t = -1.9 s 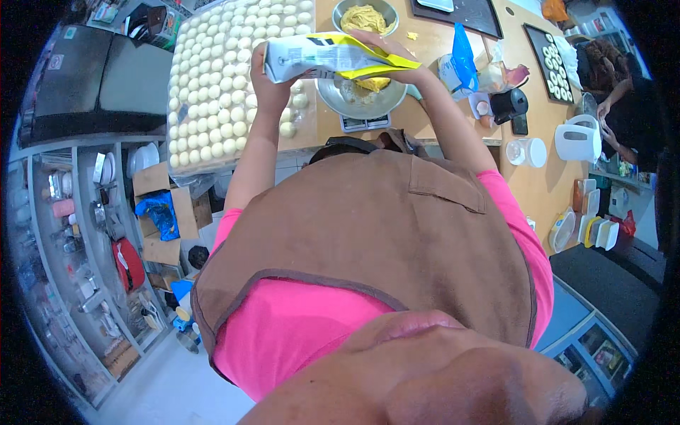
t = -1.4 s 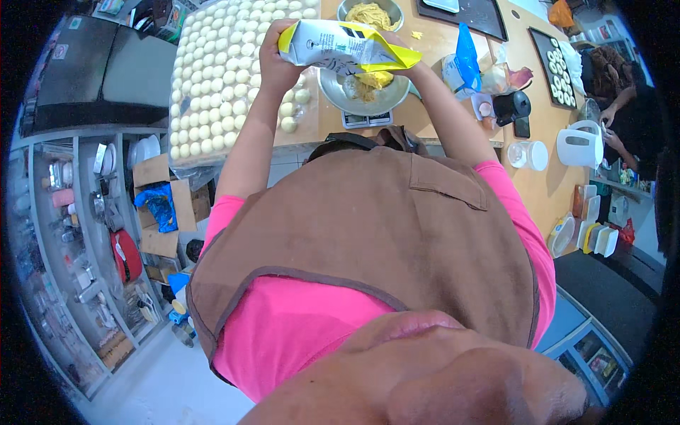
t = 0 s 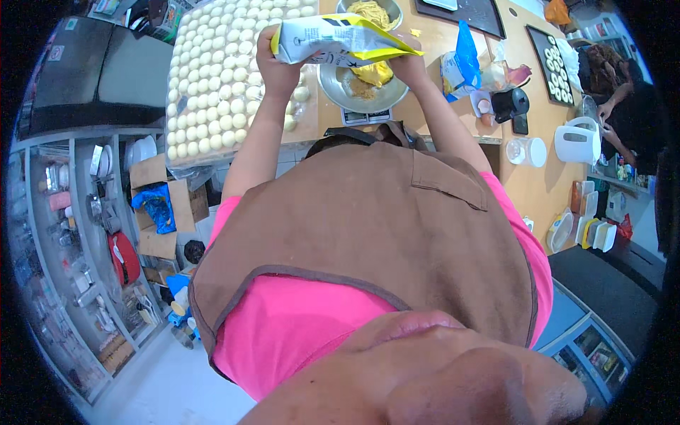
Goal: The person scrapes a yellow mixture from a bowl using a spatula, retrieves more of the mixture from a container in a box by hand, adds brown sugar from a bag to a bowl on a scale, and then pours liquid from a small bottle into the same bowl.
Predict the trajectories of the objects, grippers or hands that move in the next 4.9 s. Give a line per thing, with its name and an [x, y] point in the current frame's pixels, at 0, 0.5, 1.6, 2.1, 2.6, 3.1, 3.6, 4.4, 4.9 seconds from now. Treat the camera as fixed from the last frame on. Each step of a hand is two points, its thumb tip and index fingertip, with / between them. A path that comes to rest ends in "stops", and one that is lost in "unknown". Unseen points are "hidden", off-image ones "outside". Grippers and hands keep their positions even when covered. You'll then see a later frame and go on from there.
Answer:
yellow and white brown sugar bag: [340, 40] [335, 40] [331, 37] [341, 45] [327, 36] [341, 43] [338, 41] [344, 44] [348, 44]
left hand: [316, 44]/[288, 27] [313, 47]/[284, 28] [305, 41]/[274, 28] [319, 45]/[294, 29] [304, 41]/[274, 29] [325, 46]/[292, 32] [318, 46]/[288, 32] [322, 47]/[295, 30] [324, 46]/[298, 33]
right hand: [386, 42]/[383, 38] [387, 42]/[382, 37] [379, 44]/[376, 37] [377, 50]/[374, 41] [381, 45]/[380, 36] [383, 48]/[378, 43] [387, 48]/[384, 42] [375, 50]/[372, 42] [377, 48]/[375, 39]

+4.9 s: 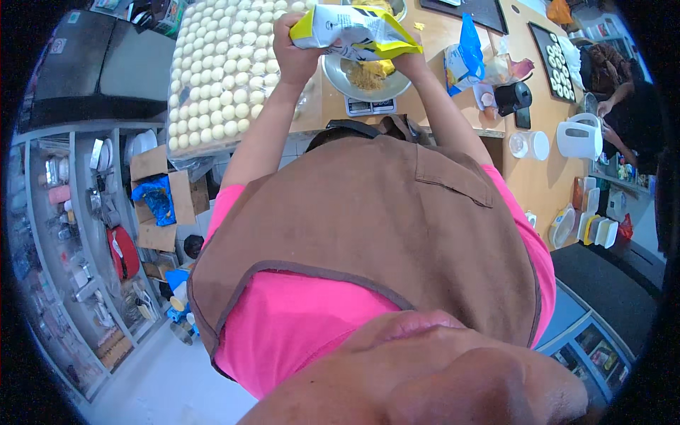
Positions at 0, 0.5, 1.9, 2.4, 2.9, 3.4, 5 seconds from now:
yellow and white brown sugar bag: [354, 32] [326, 21] [309, 72] [329, 82] [389, 64] [399, 70] [401, 44]
left hand: [331, 33]/[305, 19] [284, 17]/[272, 16] [274, 24]/[307, 25] [319, 25]/[340, 30] [350, 38]/[352, 44] [372, 48]/[356, 49] [376, 33]/[365, 21]
right hand: [382, 37]/[380, 29] [389, 24]/[393, 18] [357, 63]/[328, 60] [363, 57]/[336, 68] [395, 50]/[363, 58] [446, 56]/[414, 51] [423, 19]/[396, 26]

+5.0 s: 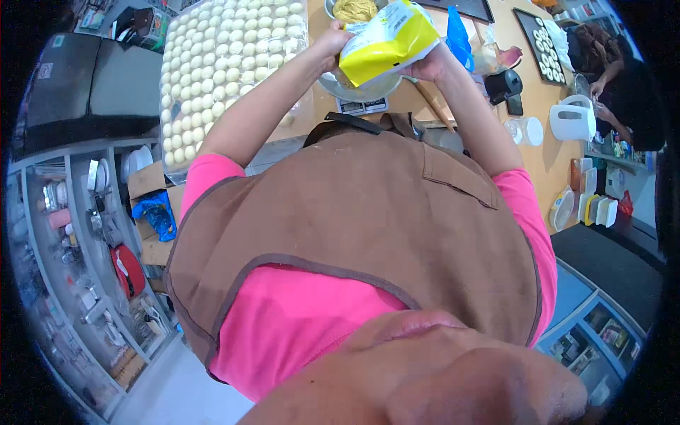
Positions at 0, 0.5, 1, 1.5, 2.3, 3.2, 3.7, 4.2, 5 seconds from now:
yellow and white brown sugar bag: [389, 42] [390, 46] [396, 73] [403, 53] [407, 61] [409, 60] [411, 55] [415, 57] [415, 48]
left hand: [362, 34]/[351, 22] [362, 35]/[367, 37] [373, 57]/[384, 58] [360, 40]/[382, 42] [372, 45]/[389, 49] [334, 47]/[363, 53] [357, 36]/[358, 23] [360, 36]/[362, 24] [365, 42]/[367, 30]
right hand: [409, 16]/[382, 26] [426, 26]/[400, 26] [445, 63]/[415, 63] [421, 83]/[420, 71] [428, 92]/[425, 79] [434, 90]/[429, 79] [439, 84]/[433, 74] [444, 81]/[436, 72] [448, 63]/[441, 54]

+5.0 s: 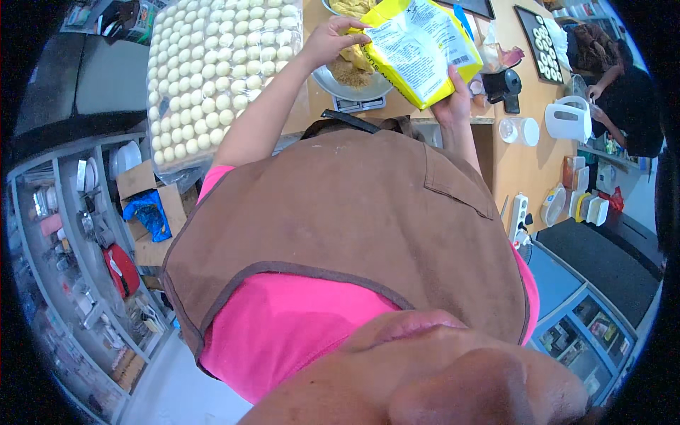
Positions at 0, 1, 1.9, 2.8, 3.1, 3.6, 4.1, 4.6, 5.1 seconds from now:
left hand: [366, 39]/[368, 27] [358, 26]/[361, 33] [360, 67]/[351, 1] [375, 58]/[391, 15] [367, 59]/[376, 12] [363, 51]/[379, 27] [356, 43]/[377, 31] [355, 38]/[371, 28] [344, 31]/[357, 27]
right hand: [452, 65]/[444, 54] [451, 66]/[443, 55] [465, 70]/[462, 54] [463, 72]/[458, 57] [458, 71]/[452, 57] [458, 74]/[452, 58] [457, 78]/[452, 61] [467, 77]/[457, 61] [467, 76]/[459, 60]

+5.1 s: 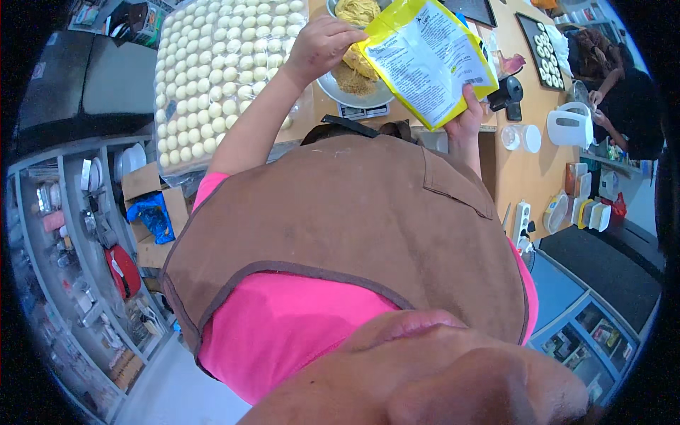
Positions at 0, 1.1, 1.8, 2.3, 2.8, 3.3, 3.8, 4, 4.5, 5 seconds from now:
left hand: [349, 39]/[361, 35] [361, 33]/[358, 50] [361, 33]/[358, 48] [362, 33]/[358, 47] [362, 34]/[357, 48] [363, 42]/[365, 51] [362, 42]/[367, 50] [365, 38]/[368, 47] [372, 32]/[375, 40] [371, 32]/[374, 41]

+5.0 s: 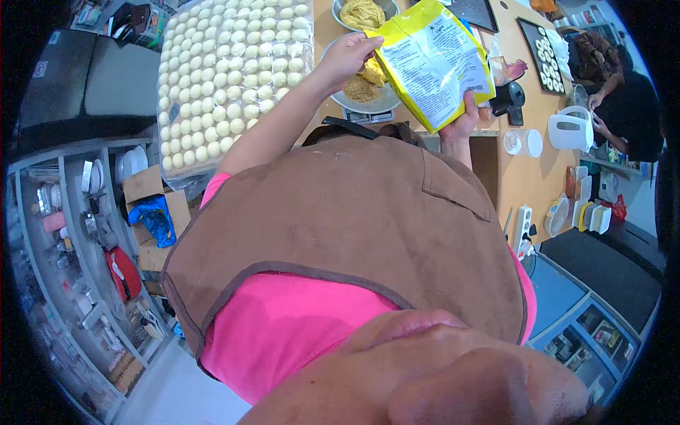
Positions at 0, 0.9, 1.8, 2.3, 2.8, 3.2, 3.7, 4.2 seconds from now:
yellow and white brown sugar bag: [433, 64] [430, 66] [427, 73] [423, 61] stops
left hand: [380, 38]/[383, 47] [378, 41]/[381, 50] [375, 48]/[375, 58] [363, 51]/[360, 60] [361, 52]/[363, 59] [365, 51]/[366, 58] [364, 49]/[363, 58] [361, 45]/[363, 53]
right hand: [472, 89]/[460, 72] [468, 89]/[457, 74] [466, 94]/[455, 78] [465, 61]/[461, 49] [461, 53]/[459, 42] [468, 51]/[462, 41] [469, 52]/[462, 43] [463, 53]/[460, 41]

